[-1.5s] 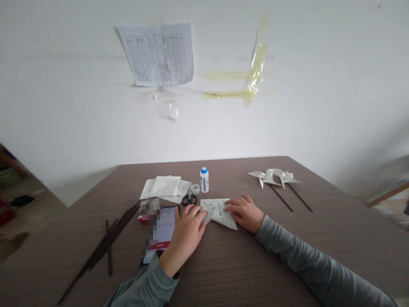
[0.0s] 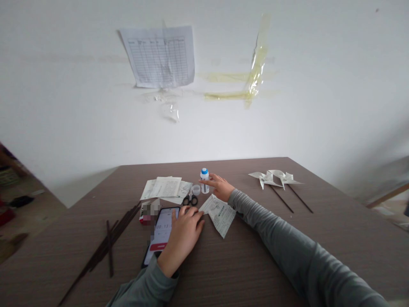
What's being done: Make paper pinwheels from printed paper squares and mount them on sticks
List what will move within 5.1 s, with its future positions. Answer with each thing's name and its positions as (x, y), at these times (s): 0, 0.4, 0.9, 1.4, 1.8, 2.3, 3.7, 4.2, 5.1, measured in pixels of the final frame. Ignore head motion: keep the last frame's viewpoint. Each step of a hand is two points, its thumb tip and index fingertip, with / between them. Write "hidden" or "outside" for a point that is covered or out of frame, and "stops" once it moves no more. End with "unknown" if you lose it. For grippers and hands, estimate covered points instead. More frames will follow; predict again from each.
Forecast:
glue bottle with blue top: (204, 181) (207, 181) (222, 180) (230, 186) (234, 187) (229, 194) (225, 198) (225, 197) (232, 187)
left hand: (197, 219)/(205, 216) (197, 220)/(205, 215) (199, 220)/(204, 213) (201, 221)/(207, 212) (206, 222)/(209, 211) (212, 226)/(211, 212) stops
right hand: (215, 190)/(197, 182) (216, 189)/(199, 182) (232, 187)/(214, 181) (236, 189)/(222, 187) (236, 190)/(226, 177) (219, 199)/(226, 202) (216, 206)/(226, 207) (217, 204)/(225, 205) (235, 188)/(225, 179)

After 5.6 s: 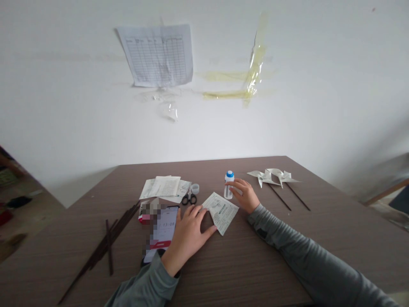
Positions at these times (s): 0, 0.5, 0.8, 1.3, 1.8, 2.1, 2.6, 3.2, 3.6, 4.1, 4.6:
glue bottle with blue top: (229, 185) (228, 186) (228, 186) (214, 181) (204, 181) stops
left hand: (210, 224)/(209, 212) (210, 223)/(209, 211) (207, 222)/(208, 212) (204, 221)/(206, 214) (203, 219)/(206, 215) (203, 220)/(206, 216) (204, 220)/(205, 216) (206, 221)/(206, 216) (209, 224)/(207, 217) stops
right hand: (229, 188)/(223, 187) (227, 191)/(235, 187) (225, 193)/(228, 185) (212, 188)/(213, 181) (203, 189)/(202, 181) (204, 189)/(202, 180) (217, 197)/(214, 192) (220, 232)/(218, 224) (221, 227)/(218, 223) (225, 221)/(219, 225) (222, 216)/(217, 215)

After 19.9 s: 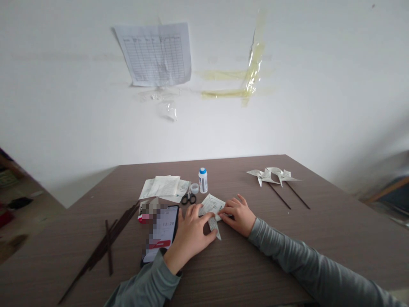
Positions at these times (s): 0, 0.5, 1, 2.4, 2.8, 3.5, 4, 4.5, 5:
left hand: (212, 230)/(214, 217) (212, 230)/(213, 216) (211, 230)/(213, 215) (211, 230)/(214, 213) (211, 230)/(214, 214) (212, 230)/(213, 212) (212, 231)/(214, 212) (211, 229)/(209, 210) (201, 224)/(205, 212)
right hand: (219, 215)/(216, 217) (219, 210)/(217, 219) (217, 214)/(216, 219) (216, 211)/(217, 220) (216, 212)/(217, 221) (216, 211)/(217, 220) (215, 211)/(216, 220) (220, 209)/(213, 210) (228, 205)/(219, 202)

